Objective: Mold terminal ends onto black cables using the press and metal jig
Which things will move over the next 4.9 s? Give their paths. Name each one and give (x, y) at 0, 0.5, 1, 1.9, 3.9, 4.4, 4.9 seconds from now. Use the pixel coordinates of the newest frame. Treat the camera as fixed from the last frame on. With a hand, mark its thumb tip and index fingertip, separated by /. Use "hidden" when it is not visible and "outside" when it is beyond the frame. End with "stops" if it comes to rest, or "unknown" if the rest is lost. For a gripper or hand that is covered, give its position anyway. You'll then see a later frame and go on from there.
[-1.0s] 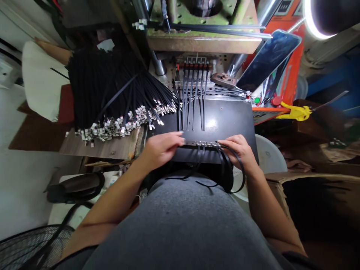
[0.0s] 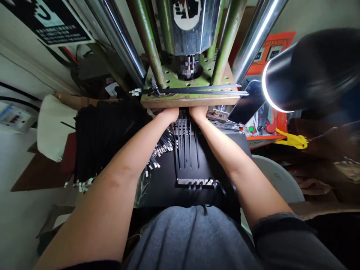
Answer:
slotted metal jig bar: hidden hidden (190, 114) (229, 155) stops
bunch of black cables: (187, 139) (188, 137) (190, 146) (215, 128) (216, 133) stops

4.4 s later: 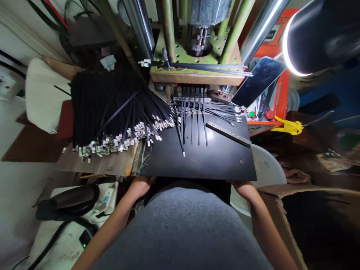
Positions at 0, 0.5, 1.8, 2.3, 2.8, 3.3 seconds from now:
slotted metal jig bar: (228, 134) (228, 134) (228, 134) (199, 160) (195, 159) (199, 160)
bunch of black cables: hidden hidden (186, 125) (215, 142) (241, 128) hidden
left hand: (153, 176)/(156, 177) (170, 182)/(174, 183) (131, 163)/(141, 159) (196, 158)/(203, 159) (200, 137)/(204, 139) (189, 162)/(194, 160)
right hand: (227, 178)/(225, 174) (229, 183)/(221, 178) (205, 137)/(197, 134) (243, 155)/(240, 154) (294, 141)/(294, 132) (234, 160)/(228, 155)

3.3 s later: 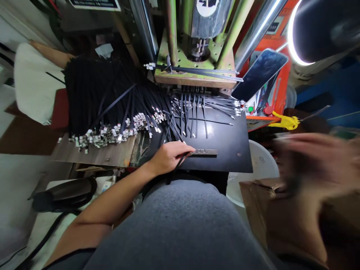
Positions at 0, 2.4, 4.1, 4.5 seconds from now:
left hand: (187, 154)/(192, 151) (182, 154)/(185, 157) (170, 150)/(171, 149) (178, 152)/(190, 148)
right hand: (231, 150)/(226, 147) (224, 152)/(220, 154) (217, 157)/(212, 144) (219, 140)/(211, 132)

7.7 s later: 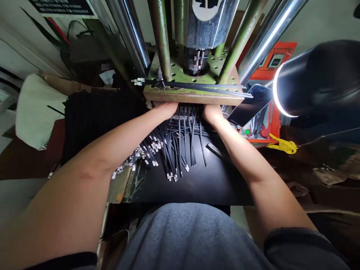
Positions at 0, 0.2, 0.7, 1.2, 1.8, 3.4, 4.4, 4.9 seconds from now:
bunch of black cables: (188, 137) (189, 138) (193, 152) stops
small bunch of black cables: hidden hidden hidden hidden hidden (212, 163) (254, 151) (245, 179)
left hand: (182, 105)/(184, 99) (185, 110)/(189, 104) (170, 163)/(184, 149) (150, 201)/(154, 207) (160, 211)/(161, 217) (165, 192)/(169, 180) unknown
right hand: (202, 105)/(199, 100) (195, 110)/(192, 103) (214, 182)/(205, 186) (232, 198)/(226, 193) (228, 214)/(221, 211) (233, 180)/(234, 183) (289, 164)/(290, 158) unknown

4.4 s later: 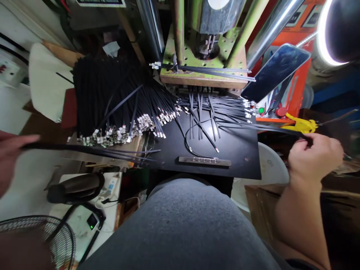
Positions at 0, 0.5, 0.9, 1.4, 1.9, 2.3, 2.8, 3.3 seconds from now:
small bunch of black cables: (264, 129) (252, 151) (235, 183) (223, 184) (223, 180) stops

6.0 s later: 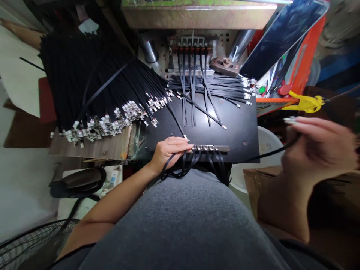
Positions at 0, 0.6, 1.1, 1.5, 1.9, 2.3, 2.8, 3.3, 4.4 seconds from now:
bunch of black cables: (194, 87) (194, 87) (194, 87) (194, 87) (194, 87) (194, 87) (194, 87) (194, 87) (188, 96)
small bunch of black cables: (217, 164) (217, 164) (217, 164) (217, 164) (217, 164) (217, 164) (216, 166) (210, 161) (210, 161)
black cable with metal tip: hidden (248, 149) (250, 150) (201, 145) (245, 139) (223, 117) (212, 127) hidden hidden
left hand: (188, 150)/(194, 148) (188, 152)/(193, 150) (183, 152)/(189, 147) (217, 119)/(213, 120) (244, 90)/(249, 108) (233, 93)/(245, 95) (217, 113)/(225, 115) unknown

